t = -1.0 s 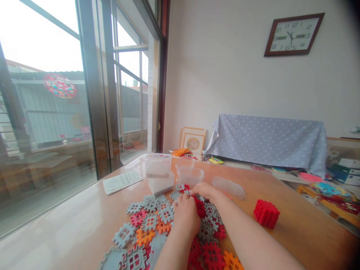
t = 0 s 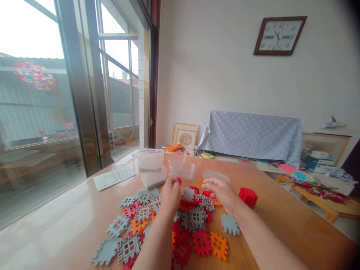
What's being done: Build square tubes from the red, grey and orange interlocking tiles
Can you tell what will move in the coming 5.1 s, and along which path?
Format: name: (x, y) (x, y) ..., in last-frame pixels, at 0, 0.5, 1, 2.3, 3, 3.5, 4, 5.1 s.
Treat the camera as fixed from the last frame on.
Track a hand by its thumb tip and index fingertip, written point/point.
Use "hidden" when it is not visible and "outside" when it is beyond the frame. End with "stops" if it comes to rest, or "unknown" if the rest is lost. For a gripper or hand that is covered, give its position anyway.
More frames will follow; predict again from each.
solid grey square tile: (188, 194) hidden hidden hidden hidden (211, 205) (225, 208) (237, 223)
left hand: (177, 184)/(179, 184) (195, 206)/(196, 203) (195, 213)/(194, 207) (201, 232)/(198, 215) (191, 217)/(195, 212) (207, 206)/(207, 204) (238, 214)/(233, 207) (231, 202)/(234, 208)
right hand: (206, 185)/(203, 184) (242, 205)/(238, 209) (241, 203)/(238, 208) (239, 204)/(236, 209) (238, 206)/(235, 211) (235, 212)/(229, 202) (229, 224)/(225, 200) unknown

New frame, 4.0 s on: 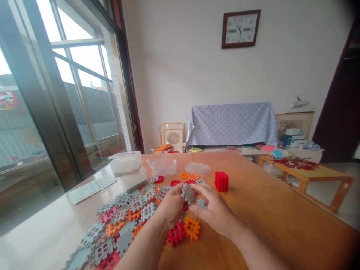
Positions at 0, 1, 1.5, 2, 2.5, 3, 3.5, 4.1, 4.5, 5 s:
solid grey square tile: (188, 194) (203, 206) stops
left hand: (197, 197)/(195, 192) (195, 188)/(204, 193) (195, 188)/(202, 192) stops

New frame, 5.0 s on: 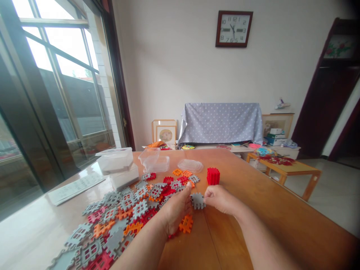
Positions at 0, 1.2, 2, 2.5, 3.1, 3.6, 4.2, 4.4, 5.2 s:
solid grey square tile: hidden hidden hidden hidden (161, 188) (163, 184) (168, 180) (179, 184) (198, 198)
left hand: (191, 185)/(194, 191) (182, 179)/(186, 182) (155, 186)/(157, 177) (158, 193)/(164, 185) (160, 190)/(160, 185) (160, 186)/(162, 179) (166, 178)/(164, 172) (177, 184)/(173, 177) (183, 185)/(180, 185)
right hand: (205, 202)/(206, 202) (197, 213)/(191, 189) (195, 192)/(194, 188) (196, 190)/(193, 188) (196, 189)/(193, 188) (196, 189)/(193, 187) (195, 189)/(192, 187) (192, 192)/(190, 178) (200, 203)/(196, 191)

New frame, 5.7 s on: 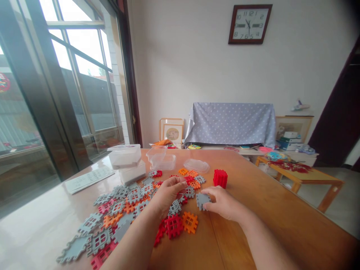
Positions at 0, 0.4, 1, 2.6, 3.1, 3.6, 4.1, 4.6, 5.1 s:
solid grey square tile: hidden hidden hidden hidden hidden (157, 173) (191, 178) (196, 188) (199, 191)
left hand: (188, 184)/(186, 185) (182, 180)/(181, 181) (151, 176)/(147, 174) (159, 171)/(153, 174) (156, 185)/(153, 183) (162, 180)/(155, 181) (186, 181)/(187, 182) (191, 186)/(194, 190) (193, 189)/(192, 191)
right hand: (205, 206)/(200, 195) (210, 186)/(207, 182) (204, 187)/(204, 193) (208, 184)/(206, 190) (208, 184)/(207, 191) (208, 184)/(207, 191) (207, 183)/(202, 175) (203, 196)/(197, 179) (205, 199)/(200, 185)

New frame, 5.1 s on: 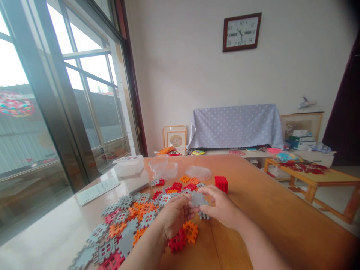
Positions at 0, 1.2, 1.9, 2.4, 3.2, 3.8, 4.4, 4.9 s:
solid grey square tile: (197, 200) (204, 207) stops
left hand: (191, 198)/(191, 199) (176, 188)/(176, 190) (181, 209)/(176, 199) (165, 190)/(163, 185) (132, 203)/(135, 204) (138, 197)/(140, 198) (150, 199)/(151, 196) (157, 187)/(156, 195)
right hand: (203, 208)/(198, 193) (211, 209)/(205, 195) (205, 197)/(204, 198) (206, 197)/(206, 197) (207, 195)/(207, 197) (207, 193)/(206, 197) (206, 193)/(206, 200) (206, 193)/(206, 201)

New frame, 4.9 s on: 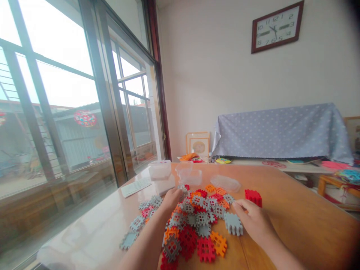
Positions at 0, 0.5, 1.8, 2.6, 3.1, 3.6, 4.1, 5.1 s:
solid grey square tile: (183, 190) (201, 193) (231, 216) (231, 217) (230, 217) (230, 217) (230, 217) hidden
solid grey square tile: hidden hidden hidden hidden hidden hidden (189, 197) (230, 209)
left hand: (185, 191)/(184, 198) (202, 196)/(201, 194) (204, 198)/(203, 197) (199, 194)/(198, 193) (192, 197)/(189, 192) (188, 218)/(193, 211) (189, 194)/(187, 200) (209, 201)/(209, 205)
right hand: (236, 205)/(236, 213) (230, 207)/(227, 201) (240, 223)/(234, 211) (241, 225)/(234, 212) (234, 212)/(232, 207) (229, 209)/(228, 208) (229, 208)/(228, 208) (237, 217)/(233, 202)

